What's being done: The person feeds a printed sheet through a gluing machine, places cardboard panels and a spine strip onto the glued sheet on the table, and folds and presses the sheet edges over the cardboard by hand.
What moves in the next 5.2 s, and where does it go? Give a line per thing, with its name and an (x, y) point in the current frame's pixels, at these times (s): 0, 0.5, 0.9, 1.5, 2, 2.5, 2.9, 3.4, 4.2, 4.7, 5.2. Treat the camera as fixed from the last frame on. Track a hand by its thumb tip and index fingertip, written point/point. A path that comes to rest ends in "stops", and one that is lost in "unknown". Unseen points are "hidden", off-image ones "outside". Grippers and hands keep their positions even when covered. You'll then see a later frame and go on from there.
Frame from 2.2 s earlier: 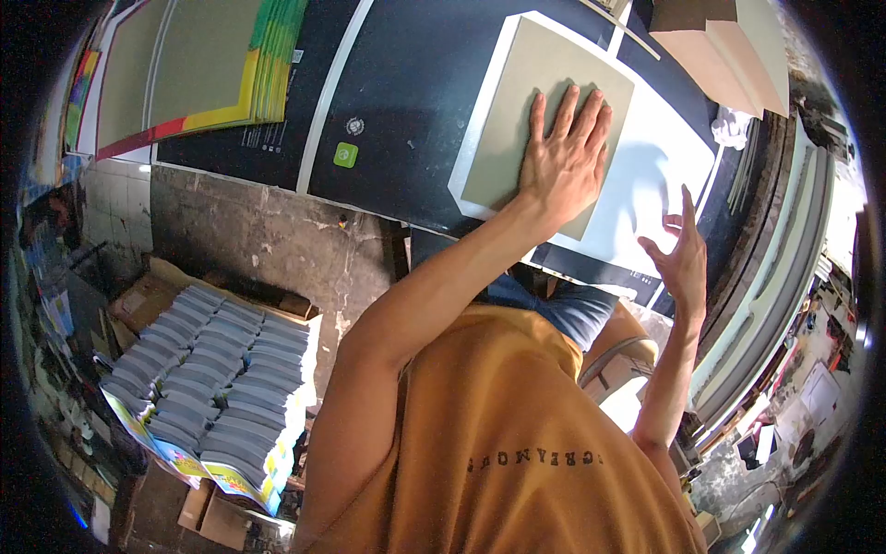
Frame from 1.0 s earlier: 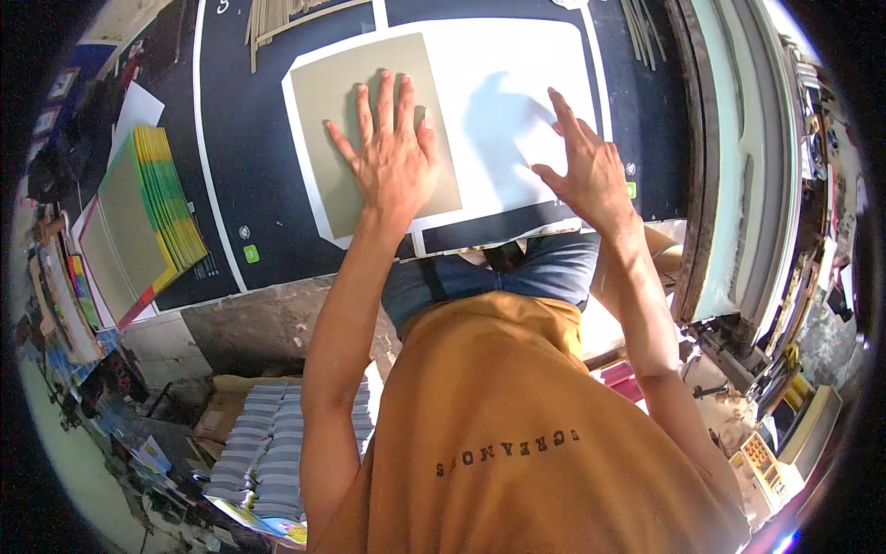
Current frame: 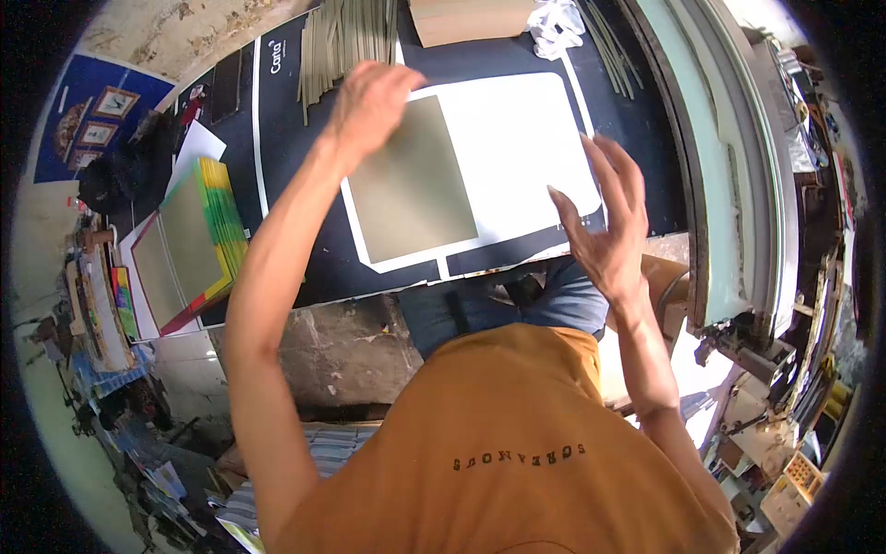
narrow cardboard spine strip: (421, 113) (471, 156) (469, 161) stops
grey cardboard panel: hidden hidden hidden hidden hidden hidden hidden hidden outside (613, 96) (588, 124)
left hand: (407, 89)/(416, 82) (452, 165)/(447, 125) (465, 169)/(459, 128) (468, 173)/(458, 128) (467, 172)/(459, 128) (466, 172)/(459, 127) (466, 172)/(458, 128) (465, 137)/(453, 122) outside (570, 75)/(544, 19) (483, 207)/(462, 147)
right hand: (558, 192)/(585, 141) (487, 211)/(484, 234) (484, 219)/(477, 241) (483, 221)/(476, 240) (496, 268)/(499, 260) (491, 264)/(491, 252) (487, 263)/(487, 250) (484, 253)/(486, 230) (555, 268)/(555, 255) (634, 127)/(667, 80) (621, 140)/(636, 137)

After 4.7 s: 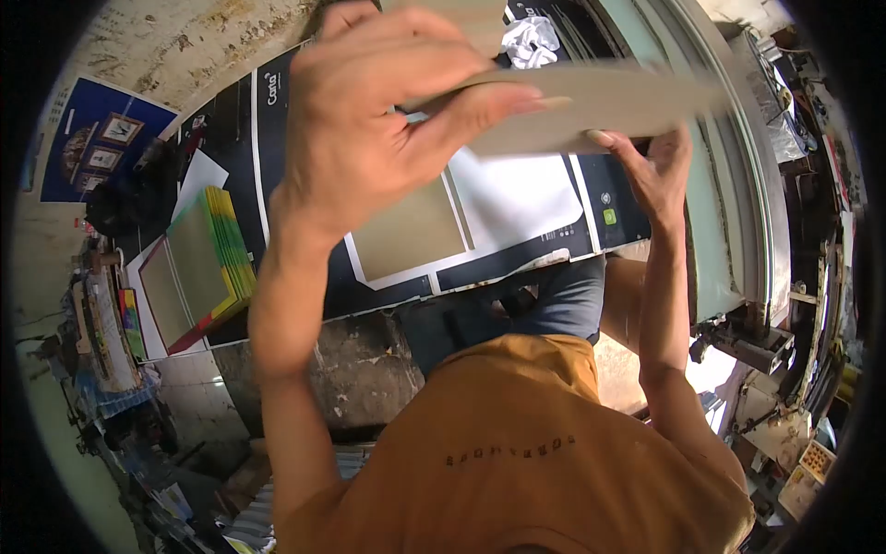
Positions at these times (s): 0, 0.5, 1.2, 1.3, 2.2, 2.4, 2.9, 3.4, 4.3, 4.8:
grey cardboard panel: (574, 107) (565, 137) (507, 156) (507, 159) (504, 169) stops
left hand: (498, 97)/(478, 52) (469, 224)/(446, 168) (461, 209)/(450, 164) (467, 214)/(450, 163) (477, 223)/(457, 170) stops
right hand: (593, 133)/(625, 84) (595, 148)/(611, 145) (540, 159)/(563, 147) (539, 161)/(563, 149) (537, 167)/(560, 155) (537, 168)/(559, 154) (527, 183)/(550, 129) unknown

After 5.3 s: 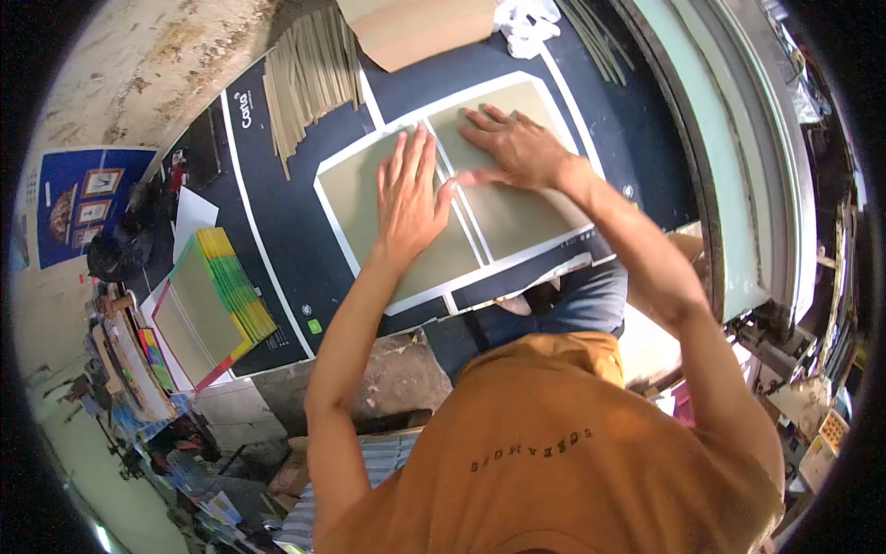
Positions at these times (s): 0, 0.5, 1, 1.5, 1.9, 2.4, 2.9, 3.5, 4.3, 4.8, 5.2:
left hand: (454, 187)/(428, 140) (449, 180)/(427, 137) (452, 178)/(429, 134) (452, 181)/(430, 139) (398, 177)/(371, 150) (417, 140)/(408, 113) (439, 160)/(411, 117) (404, 180)/(380, 166) (389, 189)/(349, 167) (389, 176)/(349, 155) (433, 173)/(394, 131)
right hand: (472, 184)/(458, 120) (455, 153)/(448, 113) (457, 153)/(454, 112) (557, 131)/(541, 155) (513, 146)/(527, 183) (465, 128)/(442, 99) (515, 120)/(505, 104) (459, 144)/(481, 90) (483, 138)/(501, 87) (499, 127)/(520, 83) (496, 136)/(516, 84)

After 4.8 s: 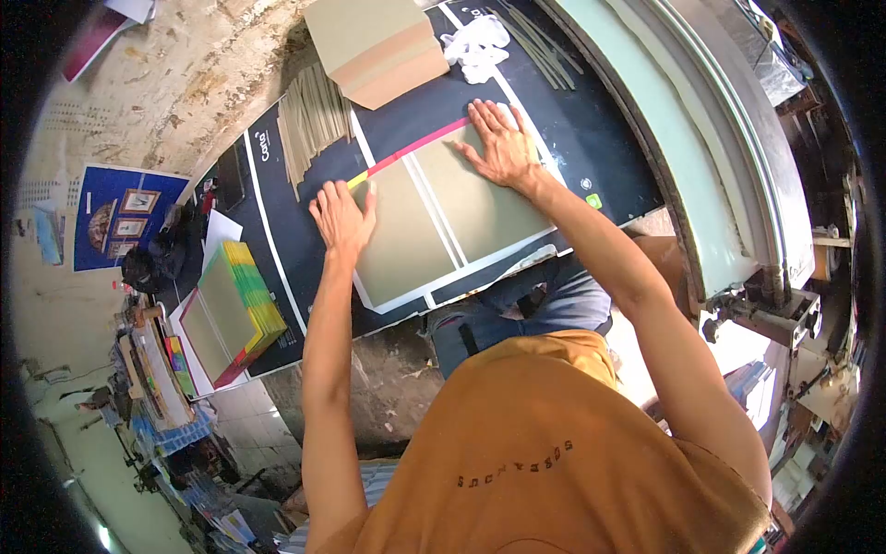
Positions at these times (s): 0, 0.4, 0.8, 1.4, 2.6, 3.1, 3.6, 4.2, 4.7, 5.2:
white-backed printed cover sheet: (436, 211) (439, 208) (440, 208) (437, 210) (438, 213) (435, 213) (436, 199) stops
grey cardboard panel: (390, 233) (390, 233) (390, 233) (390, 233) (390, 233) (384, 234) (388, 221) (387, 218) stops
grey cardboard panel: (483, 188) (483, 188) (483, 188) (483, 188) (483, 188) (489, 182) (482, 171) (486, 165) (479, 166) (474, 168)
left hand: (373, 193)/(343, 178) (408, 188)/(376, 156) (393, 189)/(381, 160) (400, 186)/(376, 159) (445, 284)/(444, 270) (447, 284)/(446, 269) (416, 282)/(417, 263) (505, 217)/(489, 199) (496, 201)/(490, 196) (431, 222)/(427, 217)
right hand: (457, 143)/(473, 104) (455, 151)/(469, 106) (400, 180)/(403, 142) (460, 142)/(469, 110) (483, 275)/(440, 246) (483, 271)/(446, 242) (554, 219)/(519, 186) (517, 229)/(512, 199) (502, 189)/(496, 157) (497, 183)/(494, 167)

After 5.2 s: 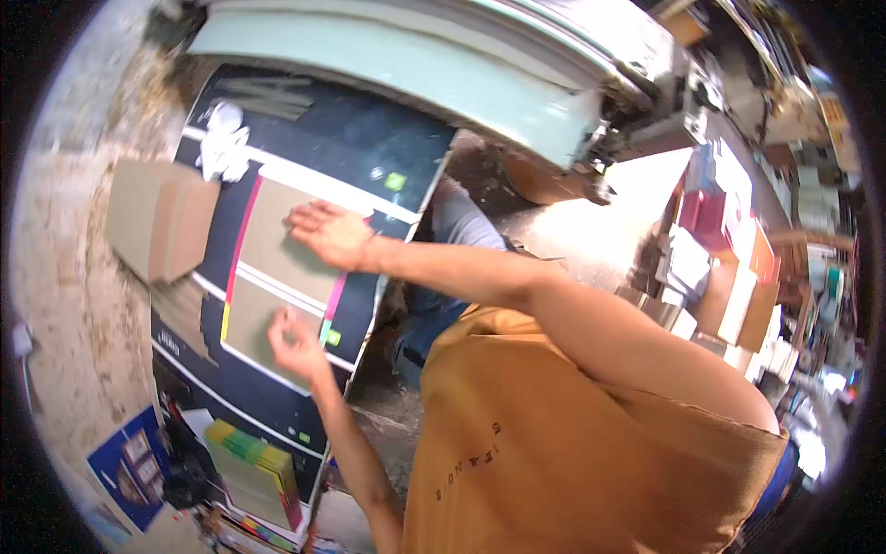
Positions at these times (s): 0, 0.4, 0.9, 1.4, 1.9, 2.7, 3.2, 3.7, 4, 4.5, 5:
left hand: (292, 315)/(285, 315) (313, 337)/(285, 331) (314, 324)/(282, 319) (288, 320)/(271, 320) (312, 350)/(282, 340) (276, 333)/(256, 332) (578, 276)/(566, 280) (455, 262)/(449, 260) (351, 315)/(342, 304) (480, 182)/(504, 181) (224, 370)/(247, 364)
right hand: (307, 244)/(297, 233) (308, 243)/(294, 225) (298, 310)/(280, 264) (295, 307)/(275, 267) (299, 288)/(280, 250) (390, 322)/(370, 306) (677, 187)/(670, 189) (714, 183)/(685, 171) (763, 222)/(747, 193) (659, 227)/(638, 249) (285, 291)/(314, 290)

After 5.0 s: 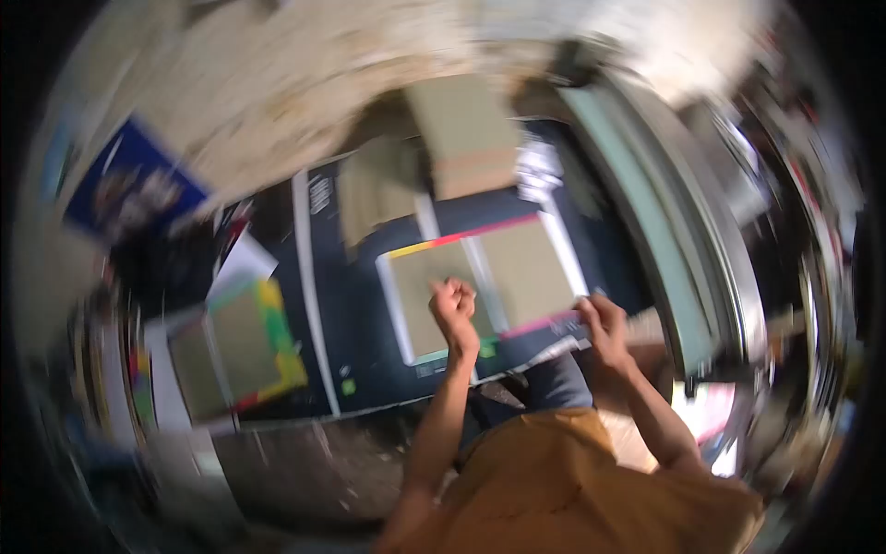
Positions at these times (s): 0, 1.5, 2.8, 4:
left hand: (443, 279)/(464, 299) (498, 314)/(493, 282) (546, 366)/(531, 350) (703, 413)/(706, 401)
right hand: (584, 301)/(581, 317) (509, 292)/(519, 263) (668, 422)/(657, 428) (725, 384)/(721, 382)

